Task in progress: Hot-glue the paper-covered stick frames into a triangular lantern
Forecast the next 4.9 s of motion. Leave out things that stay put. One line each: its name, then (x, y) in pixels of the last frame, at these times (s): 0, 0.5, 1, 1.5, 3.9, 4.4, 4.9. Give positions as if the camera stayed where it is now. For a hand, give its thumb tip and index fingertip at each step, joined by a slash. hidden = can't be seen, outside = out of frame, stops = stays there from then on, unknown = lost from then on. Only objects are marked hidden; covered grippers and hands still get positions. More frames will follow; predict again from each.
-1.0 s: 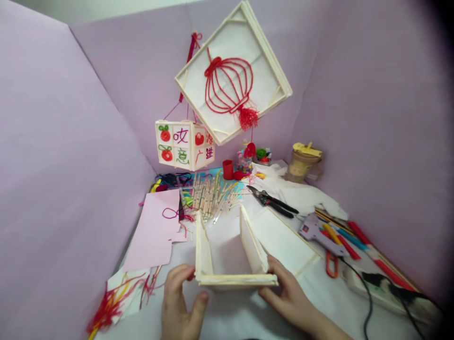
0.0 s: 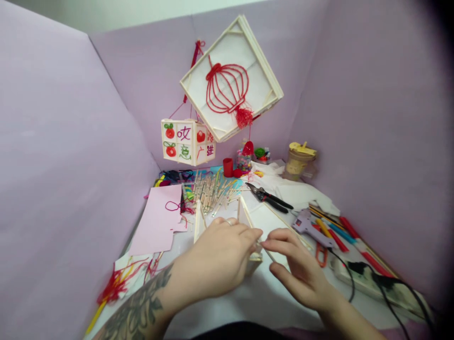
joined pair of paper-covered stick frames: (252, 263) (220, 267) (216, 264) (216, 262) (219, 259) (217, 258) (223, 269)
paper-covered stick frame: (245, 215) (245, 230) (240, 230) (236, 232) (235, 231) (234, 231) (237, 234)
left hand: (252, 248)/(263, 239) (203, 222)/(215, 216) (212, 214)/(213, 198) (218, 215)/(222, 199) (221, 218)/(227, 227) (223, 210)/(231, 217) (215, 218)/(221, 221)
right hand: (272, 264)/(263, 247) (262, 263)/(252, 250) (258, 261)/(249, 248) (257, 262)/(248, 249) (257, 259)/(249, 243) (255, 258)/(247, 242) (261, 248)/(253, 236)

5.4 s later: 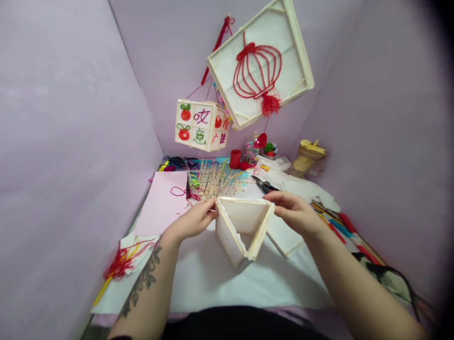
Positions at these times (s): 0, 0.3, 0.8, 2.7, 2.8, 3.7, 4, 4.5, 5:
joined pair of paper-covered stick frames: (238, 247) (244, 249) (248, 244) (225, 231) (226, 230) (228, 227) stops
paper-covered stick frame: (244, 213) (240, 211) (235, 211) (242, 206) stops
left hand: (219, 213)/(224, 212) (215, 223)/(219, 218) (217, 237)/(220, 225) unknown
right hand: (272, 209)/(265, 199) (263, 200)/(255, 192) (254, 192)/(244, 188) (260, 231)/(259, 211) (263, 232)/(263, 208) (263, 226)/(254, 209) (261, 229)/(253, 212) (263, 236)/(255, 214) (264, 235)/(256, 213)

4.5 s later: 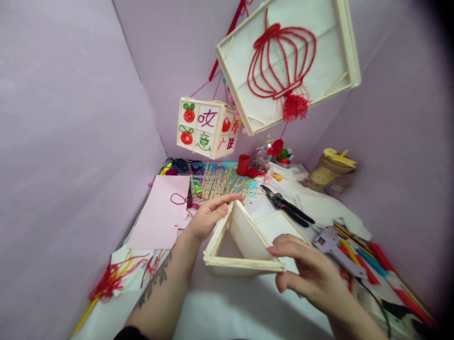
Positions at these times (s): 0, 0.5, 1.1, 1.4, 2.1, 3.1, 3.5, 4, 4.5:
joined pair of paper-covered stick frames: (231, 265) (231, 265) (231, 268) (231, 268) (231, 271) (230, 273) (233, 272) (235, 276) (234, 277)
paper-covered stick frame: (249, 234) (250, 233) (251, 236) (251, 235) (250, 230) (242, 220) (245, 218) stops
paper-covered stick frame: (280, 227) (280, 227) (280, 227) (280, 227) (280, 227) (280, 227) (280, 227) (280, 227) (289, 249)
left hand: (230, 206)/(240, 198) (232, 208)/(238, 195) (230, 208)/(234, 188) (224, 206)/(237, 196) (232, 212)/(238, 194) (226, 212)/(234, 196) stops
right hand: (278, 288)/(269, 254) (280, 288)/(270, 253) (298, 286)/(272, 251) (305, 286)/(272, 251) (252, 212)/(243, 212) (243, 202)/(233, 201) (279, 267)/(269, 255) (279, 262)/(274, 249) (299, 222)/(297, 222)

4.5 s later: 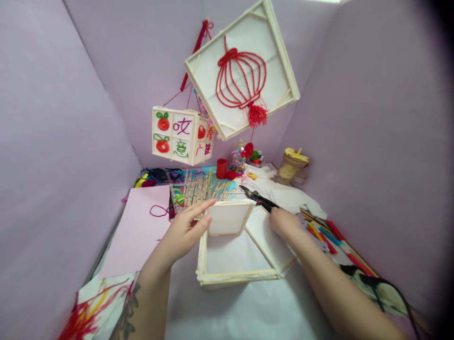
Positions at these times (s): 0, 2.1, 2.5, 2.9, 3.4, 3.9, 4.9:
paper-covered stick frame: (230, 218) (233, 220) (231, 219) (230, 219) (229, 218) (231, 219) (235, 234)
paper-covered stick frame: (270, 241) hidden (304, 226) (272, 190) (260, 185) (256, 189) (256, 189)

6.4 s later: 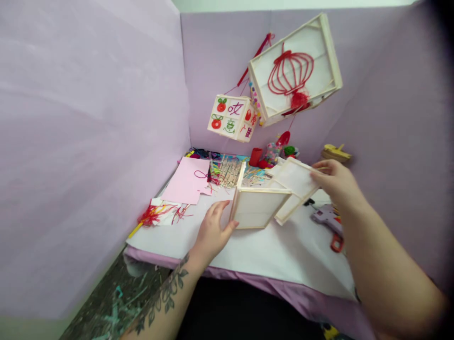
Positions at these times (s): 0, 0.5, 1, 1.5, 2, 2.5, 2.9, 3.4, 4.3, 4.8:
joined pair of paper-covered stick frames: (252, 206) (251, 207) (255, 211) (284, 222) (286, 231) (291, 239) (283, 239) (275, 214) (234, 231) (234, 231)
paper-covered stick frame: (297, 186) (309, 239) stops
left hand: (233, 219)/(229, 202) (231, 233)/(226, 213) (220, 223)/(217, 213) (241, 278)/(233, 236) (240, 273)/(234, 247) (247, 294)/(235, 257) (245, 288)/(234, 250) (228, 241)/(226, 218) (223, 191)/(221, 194) (224, 193)/(223, 195)
right hand: (313, 173)/(313, 170) (275, 189)/(269, 175) (269, 189)/(257, 181) (338, 244)/(349, 232) (349, 263)/(361, 244) (351, 273)/(372, 256) (344, 273)/(350, 252) (321, 256)/(334, 251) (258, 274)/(250, 267) (328, 214)/(331, 214)

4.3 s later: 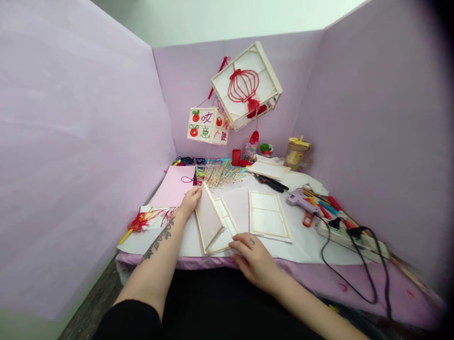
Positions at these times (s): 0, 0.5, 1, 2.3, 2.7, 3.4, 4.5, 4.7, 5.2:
joined pair of paper-covered stick frames: (214, 223) (218, 225) (219, 229) (222, 238) stops
purple hot glue gun: (300, 200) (295, 198) hidden (228, 193) (228, 193) (228, 194) stops
left hand: (203, 190)/(203, 194) (205, 192)/(205, 194) (208, 193)/(209, 197) (212, 194)/(213, 202) stops
right hand: (235, 254)/(227, 249) (296, 197)/(299, 197) unknown

